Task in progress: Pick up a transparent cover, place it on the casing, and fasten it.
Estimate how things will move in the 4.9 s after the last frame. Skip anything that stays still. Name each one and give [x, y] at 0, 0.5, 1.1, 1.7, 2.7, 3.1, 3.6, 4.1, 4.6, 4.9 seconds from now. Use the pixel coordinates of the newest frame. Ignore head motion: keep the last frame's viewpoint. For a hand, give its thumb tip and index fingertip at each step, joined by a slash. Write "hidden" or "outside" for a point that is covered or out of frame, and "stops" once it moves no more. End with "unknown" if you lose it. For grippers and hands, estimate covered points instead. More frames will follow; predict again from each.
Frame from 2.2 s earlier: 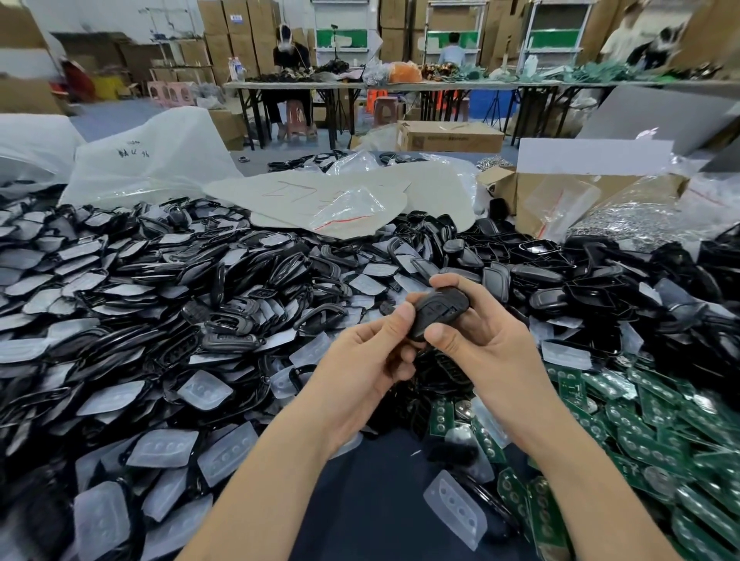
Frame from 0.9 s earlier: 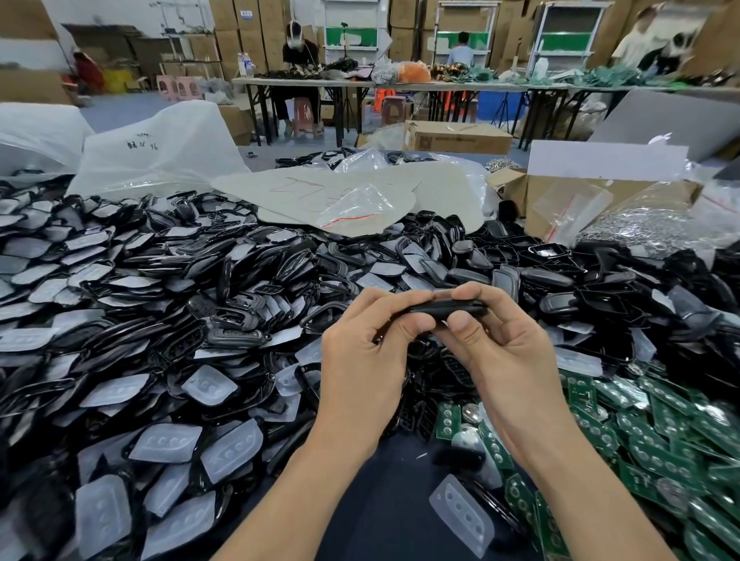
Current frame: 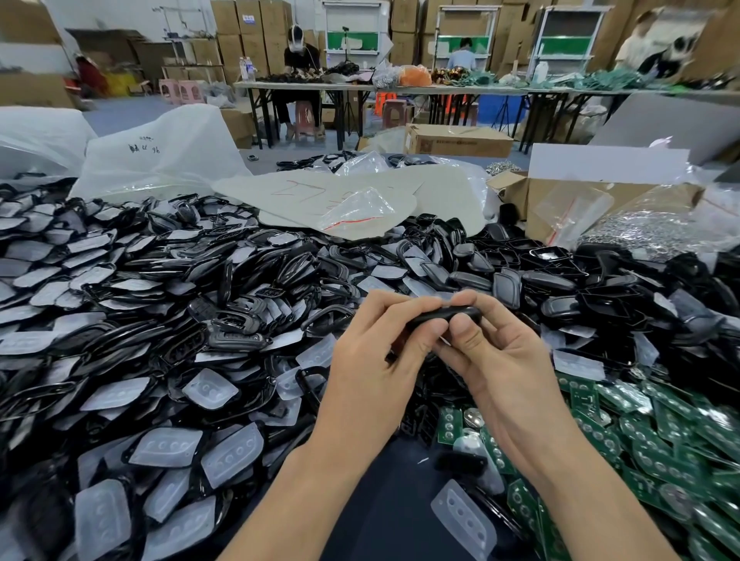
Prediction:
left hand: [434, 319]/[442, 294] [433, 315]/[442, 293] [419, 310]/[427, 309] [420, 318]/[441, 333] [435, 319]/[440, 291] [431, 319]/[436, 294] [430, 319]/[439, 294] [428, 319]/[440, 296] [429, 321]/[445, 296] [433, 322]/[447, 295]
right hand: [460, 318]/[448, 300] [455, 311]/[442, 294] [440, 323]/[435, 281] [438, 331]/[434, 291] [462, 305]/[453, 280] [462, 307]/[453, 283] [469, 307]/[460, 276] [466, 306]/[462, 274] [459, 303]/[471, 275] [446, 316]/[453, 295]

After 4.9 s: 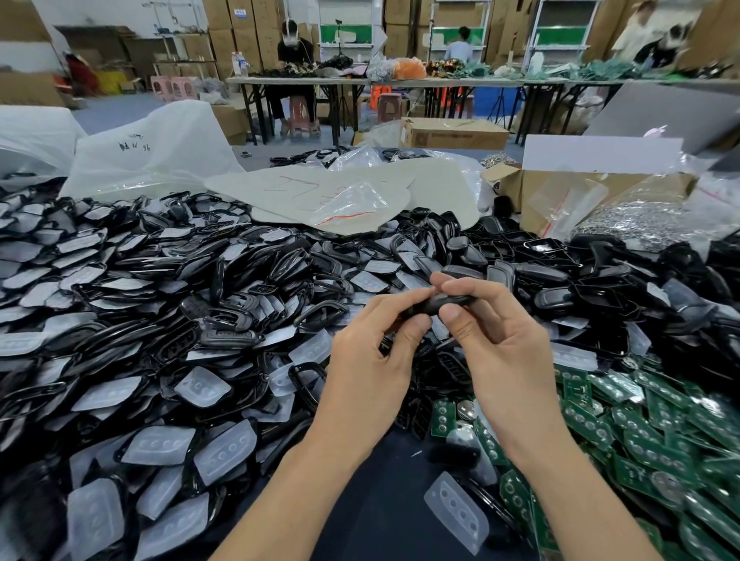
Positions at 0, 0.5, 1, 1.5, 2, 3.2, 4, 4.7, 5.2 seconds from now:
black key fob: [437, 304] [430, 305] [424, 309] [431, 307] [427, 312] [420, 323] [422, 304] [424, 302] [433, 300]
left hand: [424, 316]/[438, 288] [426, 311]/[435, 286] [421, 315]/[434, 294] [413, 306]/[432, 288] [409, 312]/[427, 301] [410, 310]/[424, 314] [406, 305]/[415, 292] [415, 308]/[417, 283] [418, 309]/[418, 287]
right hand: [437, 309]/[442, 288] [441, 307]/[463, 295] [434, 311]/[449, 313] [445, 307]/[456, 307] [443, 310]/[455, 311] [439, 310]/[447, 301] [442, 306]/[461, 305] [452, 302]/[468, 300] [469, 296]/[466, 295]

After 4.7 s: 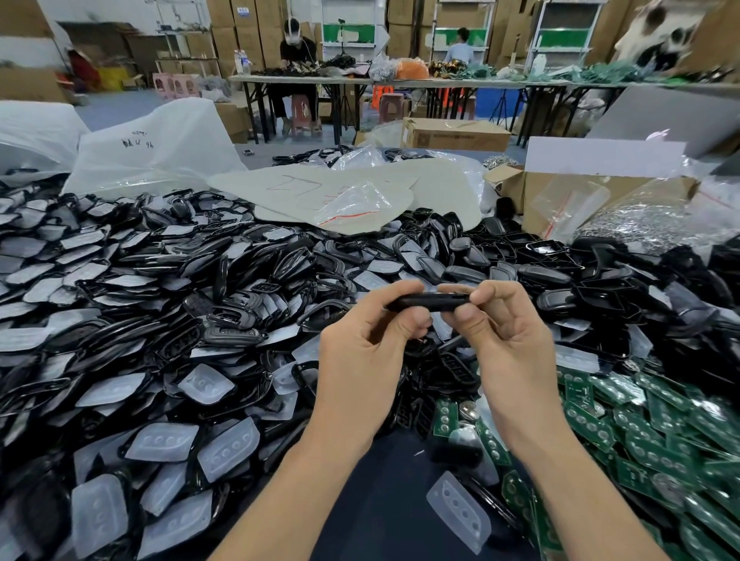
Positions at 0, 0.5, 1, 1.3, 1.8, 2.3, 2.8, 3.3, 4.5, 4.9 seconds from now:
black key fob: [429, 302] [438, 301] [440, 297] [428, 306] [424, 315] [424, 314] [424, 313] [425, 306] [437, 301] [444, 309]
left hand: [419, 308]/[422, 283] [422, 309]/[424, 288] [427, 307]/[419, 290] [419, 312]/[424, 290] [401, 318]/[415, 299] [400, 320]/[417, 304] [425, 317]/[432, 294] [416, 311]/[440, 287] [424, 309]/[434, 288] [418, 324]/[429, 312]
right hand: [457, 303]/[473, 301] [473, 296]/[470, 296] [467, 298]/[479, 294] [442, 309]/[470, 305] [439, 315]/[454, 314] [437, 313]/[451, 312] [433, 321]/[447, 305] [432, 317]/[437, 291] [433, 315]/[443, 297] [441, 325]/[452, 308]

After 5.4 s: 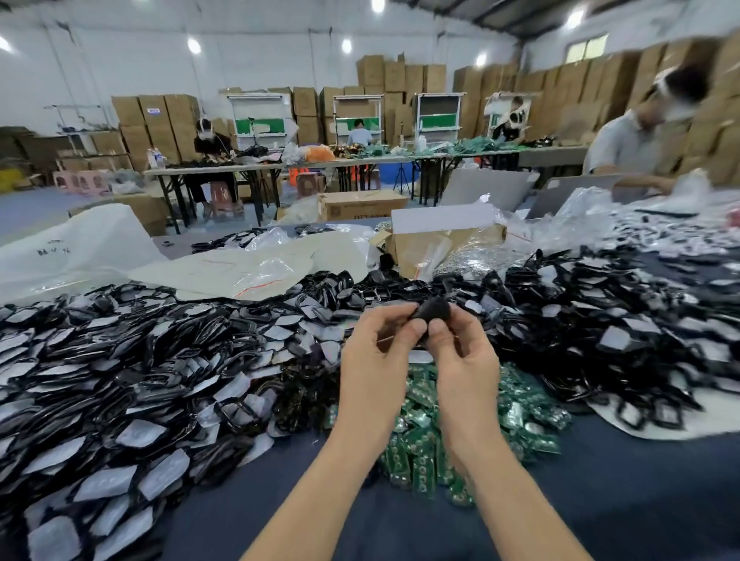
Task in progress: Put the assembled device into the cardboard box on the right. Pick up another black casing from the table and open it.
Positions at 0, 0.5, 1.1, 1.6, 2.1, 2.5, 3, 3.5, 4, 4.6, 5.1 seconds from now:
black key fob: [431, 312] outside hidden hidden hidden hidden hidden hidden hidden hidden hidden
left hand: [416, 324]/[418, 310] outside outside [611, 361]/[646, 355] [295, 404]/[303, 387] [297, 380]/[299, 374] [300, 357]/[307, 346] [301, 352]/[312, 342] [285, 358]/[291, 341] [210, 341]/[222, 330] [81, 361]/[79, 351]
right hand: [431, 321]/[432, 305] outside outside [634, 382]/[628, 353] [364, 368]/[358, 345] [351, 344]/[338, 330] [330, 342]/[329, 334] [339, 339]/[324, 342] [339, 345]/[332, 331] [272, 338]/[258, 324] [163, 342]/[144, 330]

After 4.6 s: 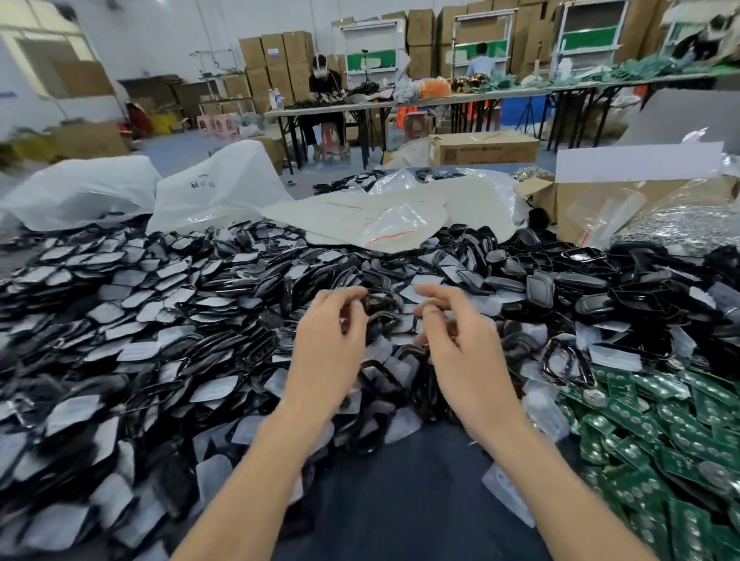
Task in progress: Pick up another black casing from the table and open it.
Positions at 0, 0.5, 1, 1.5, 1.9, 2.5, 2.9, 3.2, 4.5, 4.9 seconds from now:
black casing with translucent cover: hidden hidden hidden hidden [343, 285] [470, 380] [471, 376] [474, 381] [467, 387] [474, 393]
left hand: [355, 300]/[366, 288] [230, 299]/[227, 287] [262, 280]/[254, 274] [244, 268]/[245, 266] [328, 284]/[332, 278] [455, 370]/[464, 370] [460, 371]/[485, 357] [463, 371]/[489, 367] [443, 372]/[472, 369] [452, 381]/[478, 378]
right hand: [429, 308]/[416, 289] [310, 295]/[292, 279] [324, 299]/[305, 283] [353, 300]/[335, 282] [382, 290]/[379, 272] [478, 366]/[463, 363] [475, 368]/[464, 368] [467, 373]/[469, 372] [467, 382]/[469, 370] [467, 387]/[467, 375]

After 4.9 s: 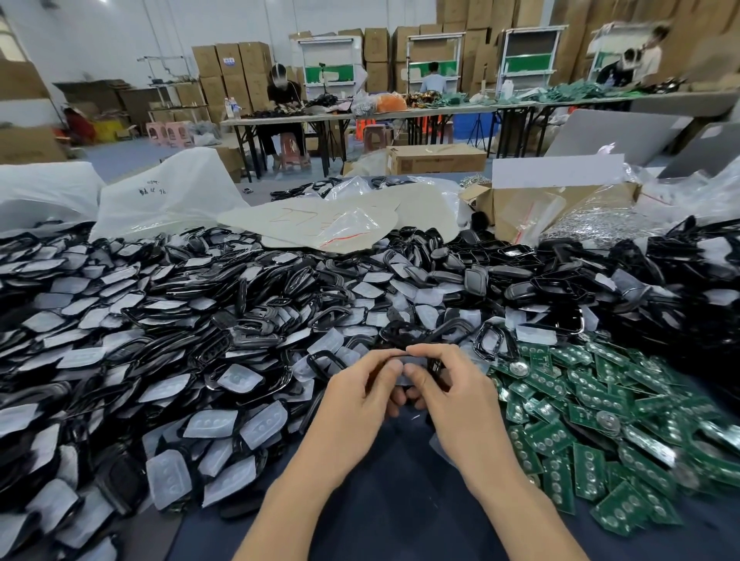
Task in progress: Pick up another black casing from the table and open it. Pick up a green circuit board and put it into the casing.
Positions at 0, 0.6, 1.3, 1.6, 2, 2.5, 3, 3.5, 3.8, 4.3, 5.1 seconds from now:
black casing with translucent cover: [413, 368] [390, 390] [392, 363] [398, 365] [394, 386] [381, 423] [386, 456] [370, 448] stops
green circuit board: hidden hidden hidden hidden hidden hidden hidden hidden [511, 412] [367, 292] [384, 294]
black casing shell: hidden hidden hidden hidden hidden hidden hidden hidden hidden [493, 304] [469, 280]
left hand: [395, 360]/[417, 356] [371, 391]/[399, 365] [387, 356]/[407, 352] [392, 354]/[409, 344] [378, 368]/[408, 364] [360, 410]/[382, 413] [384, 400]/[383, 394] [547, 455]/[507, 410] [524, 416]/[523, 403] [366, 285]/[372, 281] [384, 298]/[389, 282]
right hand: [409, 365]/[406, 353] [395, 380]/[386, 372] [403, 356]/[403, 346] [399, 359]/[387, 355] [397, 374]/[382, 373] [415, 380]/[409, 377] [572, 344]/[552, 336] [604, 336]/[587, 325] [576, 322]/[564, 309] [485, 300]/[484, 286] [477, 282]/[469, 267]

